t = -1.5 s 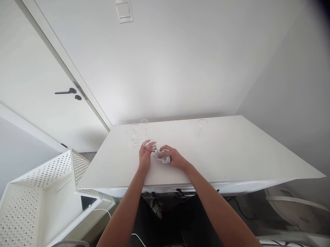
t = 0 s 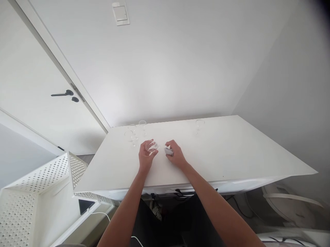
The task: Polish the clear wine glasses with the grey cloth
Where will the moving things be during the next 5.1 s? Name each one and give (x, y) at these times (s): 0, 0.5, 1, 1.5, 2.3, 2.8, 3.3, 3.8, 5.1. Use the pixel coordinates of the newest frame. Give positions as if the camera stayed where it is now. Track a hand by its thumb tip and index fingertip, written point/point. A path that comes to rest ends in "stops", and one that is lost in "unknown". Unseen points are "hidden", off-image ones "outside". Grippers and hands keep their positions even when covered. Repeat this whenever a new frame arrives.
grey cloth: (169, 151) (161, 158) (161, 159) (185, 158) (209, 141) (208, 140) (210, 140) (210, 139) (222, 136)
clear wine glass: (154, 147) (152, 146) (153, 147) (185, 142) (208, 127) stops
clear wine glass: (131, 139) (131, 139) (131, 139) (131, 139) (131, 139) (131, 139) (131, 139) (131, 139) (159, 144)
left hand: (158, 150)/(151, 142) (156, 148)/(150, 139) (157, 148)/(149, 138) (156, 147)/(152, 145) (150, 146)/(153, 149) (150, 146)/(153, 149) (151, 146)/(153, 152) (136, 146)/(132, 147) (161, 151)/(159, 147)
right hand: (169, 153)/(165, 147) (164, 161)/(155, 155) (164, 161)/(154, 156) (188, 160)/(183, 151) (211, 143)/(207, 136) (210, 143)/(205, 136) (209, 142)/(208, 135) (207, 138)/(210, 141) (227, 134)/(226, 135)

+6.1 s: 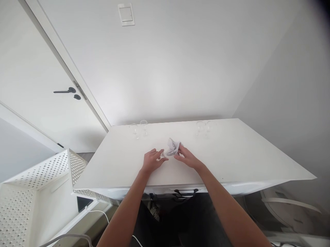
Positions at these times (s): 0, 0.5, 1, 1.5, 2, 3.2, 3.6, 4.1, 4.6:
grey cloth: (173, 148) (171, 151) (175, 147) (175, 146) (184, 141) (174, 149) (181, 143) (168, 146) (168, 151)
left hand: (167, 158)/(164, 151) (166, 158)/(164, 151) (166, 155)/(163, 150) (167, 156)/(164, 150) (164, 153)/(161, 148) (166, 155)/(164, 150) (164, 153)/(162, 150) (161, 151)/(158, 154) (159, 154)/(160, 156)
right hand: (174, 156)/(170, 148) (171, 161)/(168, 155) (172, 155)/(170, 148) (175, 148)/(174, 143) (185, 144)/(187, 146) (172, 156)/(172, 144) (186, 137)/(183, 135) (172, 143)/(167, 135) (165, 149)/(167, 140)

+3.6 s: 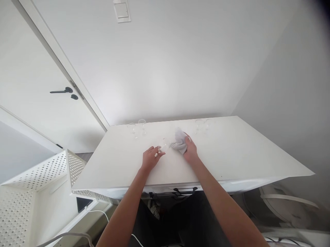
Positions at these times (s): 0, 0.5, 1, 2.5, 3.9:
grey cloth: (179, 141) (166, 145) (166, 150) (170, 145) (163, 157)
clear wine glass: (165, 145) (162, 146) (164, 148) (165, 148) (157, 147)
left hand: (163, 152)/(161, 149) (160, 149)/(157, 153) (158, 153)/(159, 155) (158, 155)/(158, 159) (154, 146)/(156, 142)
right hand: (185, 136)/(182, 134) (171, 142)/(166, 134) (164, 148)/(166, 139) (168, 144)/(171, 139) (162, 147)/(161, 151)

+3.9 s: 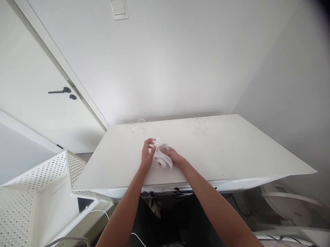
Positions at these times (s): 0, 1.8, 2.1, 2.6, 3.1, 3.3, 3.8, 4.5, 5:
grey cloth: (162, 156) (172, 144) (168, 147) (171, 146) (168, 145) (170, 146) (165, 148) (158, 158) (156, 160)
left hand: (154, 146)/(156, 141) (163, 152)/(158, 145) (162, 150)/(155, 145) (163, 150)/(156, 145) (160, 149)/(154, 143) (159, 147)/(152, 143) (158, 147)/(152, 143) (160, 150)/(153, 137) (158, 146)/(151, 138)
right hand: (162, 147)/(160, 151) (166, 143)/(165, 144) (163, 144)/(165, 147) (165, 143)/(166, 146) (164, 143)/(163, 144) (166, 143)/(167, 148) (162, 148)/(159, 145) (161, 159)/(155, 155) (160, 160)/(155, 155)

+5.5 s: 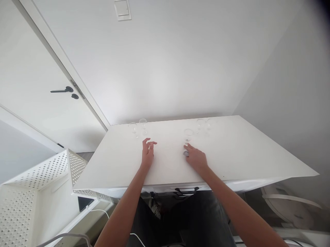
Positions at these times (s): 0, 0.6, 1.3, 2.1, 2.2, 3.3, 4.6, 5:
grey cloth: (186, 153) (210, 147) (211, 149) (155, 139) (146, 130) (174, 145) (170, 151) (172, 151)
clear wine glass: (188, 137) (215, 133) stops
clear wine glass: (143, 126) (143, 126) (143, 126) (143, 126) (143, 126) (163, 141) (165, 150) (165, 151)
left hand: (152, 143)/(151, 140) (152, 143)/(153, 143) (153, 143)/(155, 147) (150, 143)/(152, 148) (150, 144)/(151, 148) (159, 147)/(159, 147) (160, 150)/(161, 148) (160, 150)/(161, 149)
right hand: (189, 155)/(184, 147) (211, 150)/(208, 143) (212, 149)/(211, 145) (157, 140)/(153, 129) (148, 133)/(145, 121) (172, 136)/(169, 135) (170, 151)/(165, 147) (170, 152)/(167, 149)

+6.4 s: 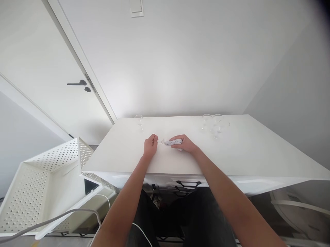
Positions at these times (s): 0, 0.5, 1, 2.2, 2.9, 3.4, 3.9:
grey cloth: (175, 143) (176, 139) (179, 138) hidden (176, 137) (179, 133) (180, 131)
clear wine glass: (168, 143) (170, 139) (171, 137) (170, 133) (175, 140) (175, 140) (172, 137)
left hand: (156, 137)/(158, 141) (160, 138)/(157, 140) (164, 141)/(160, 141) (163, 140)/(162, 143) (167, 146)/(165, 149) (167, 145)/(166, 147) (165, 143)/(163, 146)
right hand: (172, 147)/(170, 142) (174, 144)/(172, 139) (177, 138)/(176, 135) unknown

